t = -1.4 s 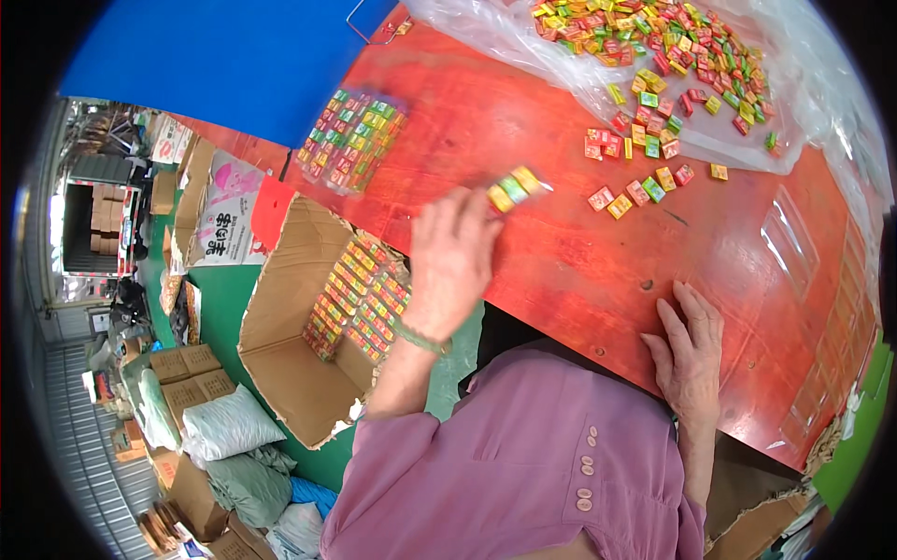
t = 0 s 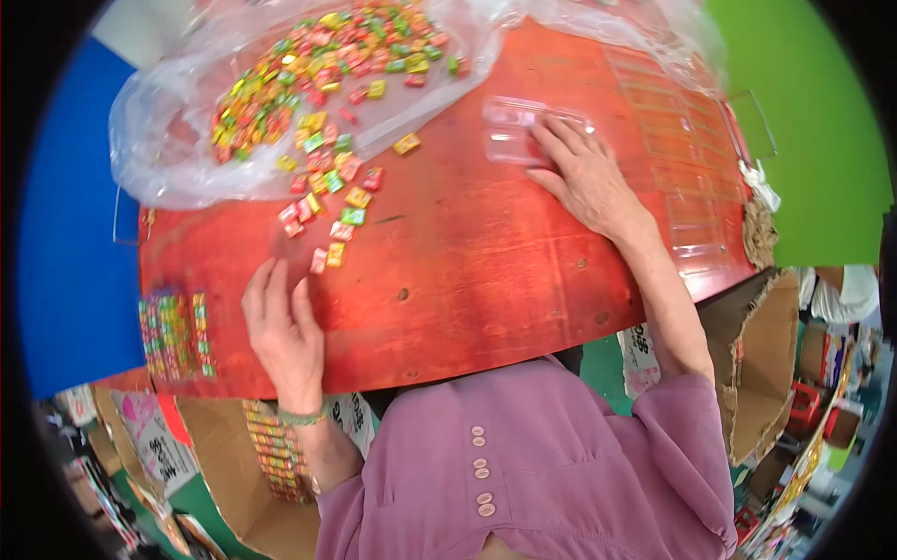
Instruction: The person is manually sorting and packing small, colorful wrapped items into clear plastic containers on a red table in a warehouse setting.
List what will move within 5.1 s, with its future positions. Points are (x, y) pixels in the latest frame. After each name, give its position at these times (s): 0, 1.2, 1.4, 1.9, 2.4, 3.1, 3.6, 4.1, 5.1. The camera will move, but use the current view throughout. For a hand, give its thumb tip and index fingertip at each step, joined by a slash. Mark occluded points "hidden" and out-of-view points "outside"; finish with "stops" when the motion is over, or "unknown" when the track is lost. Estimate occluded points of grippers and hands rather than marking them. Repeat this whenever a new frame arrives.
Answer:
clear plastic tray: (540, 148) (538, 209) stops
empty clear plastic tray: (538, 115) (528, 173) stops
pink wrapped candy: (318, 260) (339, 293) (343, 299) hidden hidden hidden hidden hidden hidden
yellow wrapped candy: (335, 253) (364, 289) (365, 289) (372, 286) (352, 286) (359, 292) (362, 308) stops
pink wrapped candy: (342, 231) (342, 231) (342, 231) (342, 231) (342, 231) (358, 288) (366, 305) stops
green wrapped candy: (353, 216) (353, 216) (353, 216) (353, 216) (360, 253) (367, 282) (378, 303) stops
yellow wrapped candy: (406, 144) (409, 249) (410, 266) (409, 244) (384, 236) hidden hidden (394, 291) (394, 291)
green wrapped candy: (334, 181) (334, 181) (334, 181) (334, 181) (334, 181) (334, 181) (334, 181) (342, 178) (379, 208)
left hand: (295, 285)/(281, 263) (378, 300)/(357, 265) (367, 317)/(343, 278) (369, 303)/(360, 285) (365, 306)/(340, 278) (370, 304)/(350, 291) (372, 319)/(353, 290) (376, 316)/(355, 294) (372, 315)/(352, 298)
right hand: (535, 173)/(538, 126) (433, 259)/(394, 244) (430, 275)/(408, 255) (428, 259)/(413, 238) (406, 237)/(362, 233) (396, 288)/(370, 266) (399, 311)/(380, 283) (359, 184)/(351, 165) (396, 212)/(383, 193)

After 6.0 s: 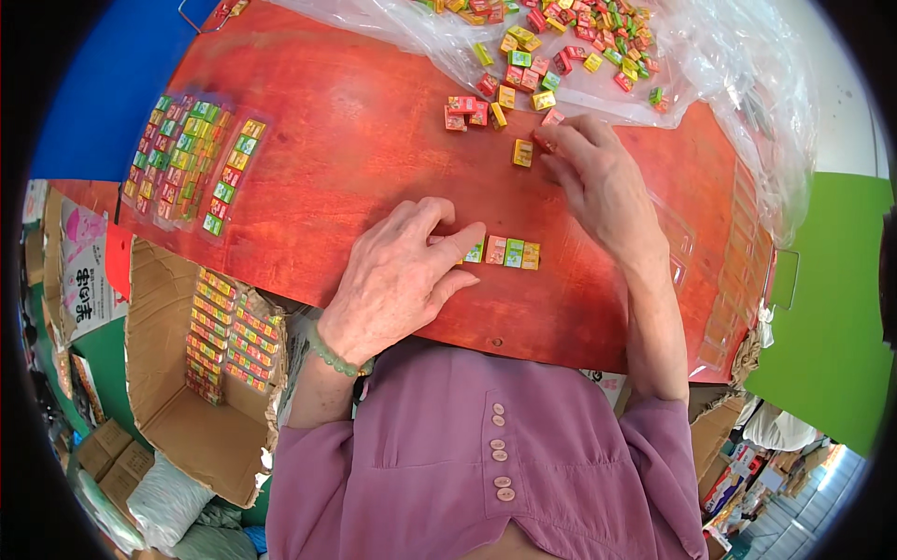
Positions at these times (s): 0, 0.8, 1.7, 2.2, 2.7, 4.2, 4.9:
clear plastic tray: (670, 260) (670, 260) (670, 260) (670, 260) (660, 258) (651, 255) (414, 221)
pink wrapped candy: (495, 251) (501, 249) (636, 281) (659, 254) (661, 259) (654, 258) (398, 229)
green wrapped candy: (513, 253) (518, 251) (645, 287) (667, 260) (669, 266) (663, 265) (414, 220)
yellow wrapped candy: (531, 256) (534, 254) (654, 292) (675, 264) (677, 271) (671, 271) (432, 211)
green wrapped candy: (474, 252) (483, 254) (609, 253) (656, 253) (658, 255) (651, 253) hidden
red wrapped candy: (544, 141) (552, 254) hidden hidden (682, 277) (675, 274) (448, 199)
left hand: (462, 276)/(471, 233) (477, 268)/(490, 222) (614, 281)/(620, 265) (637, 258)/(647, 236) (606, 261)/(635, 220) (603, 290)/(627, 234) (398, 256)/(384, 209)
right hand: (552, 159)/(543, 131) (536, 281)/(538, 222) (632, 298)/(644, 273) (659, 269)/(666, 246) (651, 287)/(673, 254) (623, 320)/(666, 268) (547, 336)/(573, 263)

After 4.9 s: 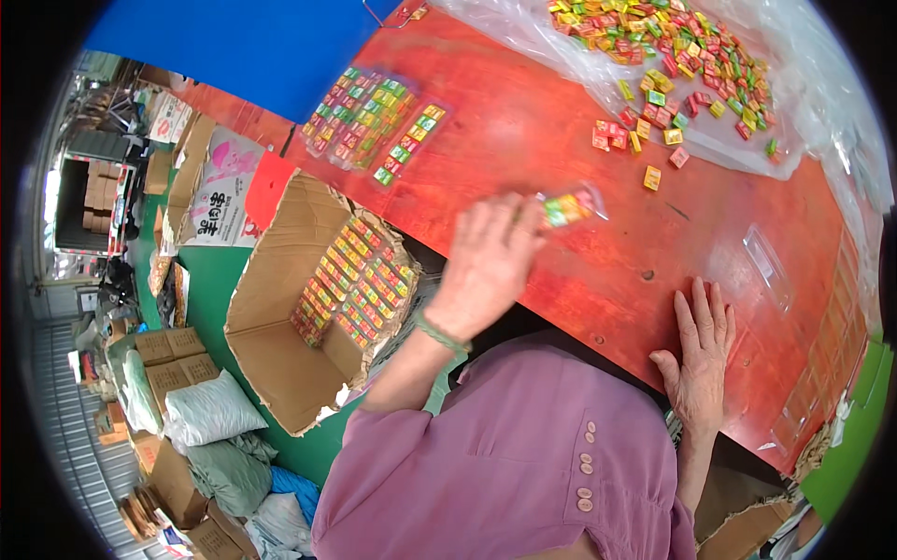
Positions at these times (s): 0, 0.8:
clear plastic tray: (555, 213) (416, 142)
left hand: (535, 243)/(532, 199) (503, 160)/(496, 129)
right hand: (642, 354)/(680, 292) (668, 303)/(688, 253)

